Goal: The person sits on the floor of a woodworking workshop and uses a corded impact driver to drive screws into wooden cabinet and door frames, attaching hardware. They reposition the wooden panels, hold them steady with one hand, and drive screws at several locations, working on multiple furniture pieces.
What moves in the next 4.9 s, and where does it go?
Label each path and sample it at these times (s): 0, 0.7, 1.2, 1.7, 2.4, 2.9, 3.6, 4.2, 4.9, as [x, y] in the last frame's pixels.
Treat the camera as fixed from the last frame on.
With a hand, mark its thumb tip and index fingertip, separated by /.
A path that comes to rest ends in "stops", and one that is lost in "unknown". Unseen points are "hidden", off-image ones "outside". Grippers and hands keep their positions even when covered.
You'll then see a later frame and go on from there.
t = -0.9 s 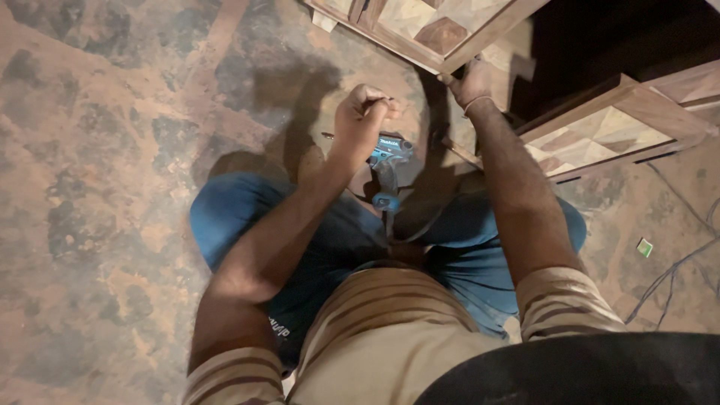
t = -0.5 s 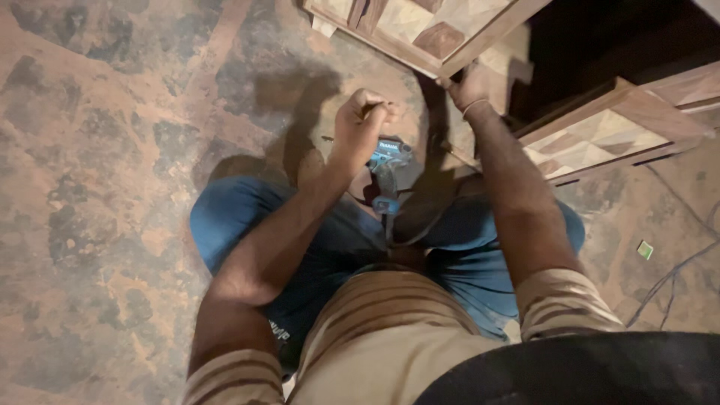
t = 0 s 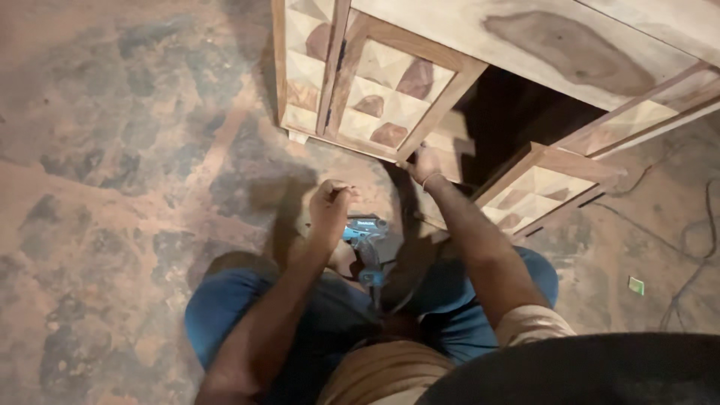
blue Makita corded impact driver: [366, 236] [366, 236] [366, 236] [358, 236] [393, 138] [389, 115] [400, 121] [393, 117] [385, 116]
patterned wooden cabinet door: [394, 90] [392, 100] [291, 109] [263, 76] [279, 62] [261, 57] [250, 50] stops
left hand: [348, 191]/[350, 188] [337, 178]/[336, 179] [229, 155]/[236, 145] [163, 15]/[164, 15] outside outside [291, 93]/[290, 89] [306, 89]/[302, 83] [296, 83]/[291, 73]
right hand: [389, 161]/[399, 138] [380, 190]/[387, 178] [320, 226]/[330, 217] [351, 232]/[346, 233] [389, 152]/[386, 141] [388, 128]/[383, 121] [399, 131]/[396, 122] [391, 130]/[389, 126] [382, 128]/[382, 117]

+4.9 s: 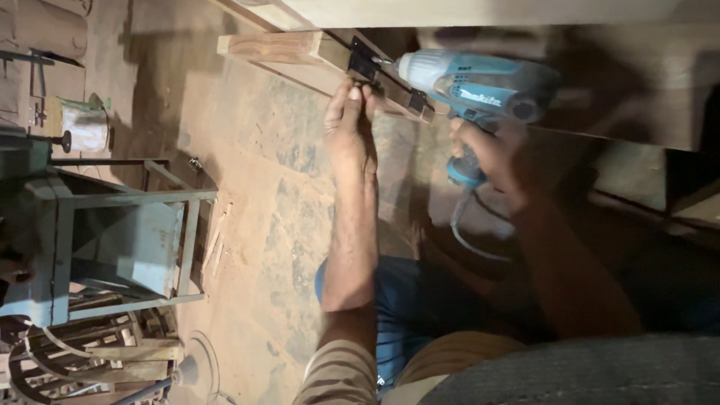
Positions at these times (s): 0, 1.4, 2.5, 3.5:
blue Makita corded impact driver: [477, 94] [474, 118] [475, 75] [478, 61]
small metal screw: hidden [373, 79] [372, 42] [360, 42]
left hand: [352, 93]/[351, 80] [359, 81]/[357, 69] [377, 54]/[371, 34] [338, 40]/[237, 15]
right hand: [455, 126]/[460, 106] [460, 151]/[463, 136] [456, 113]/[456, 98] [458, 95]/[450, 83]

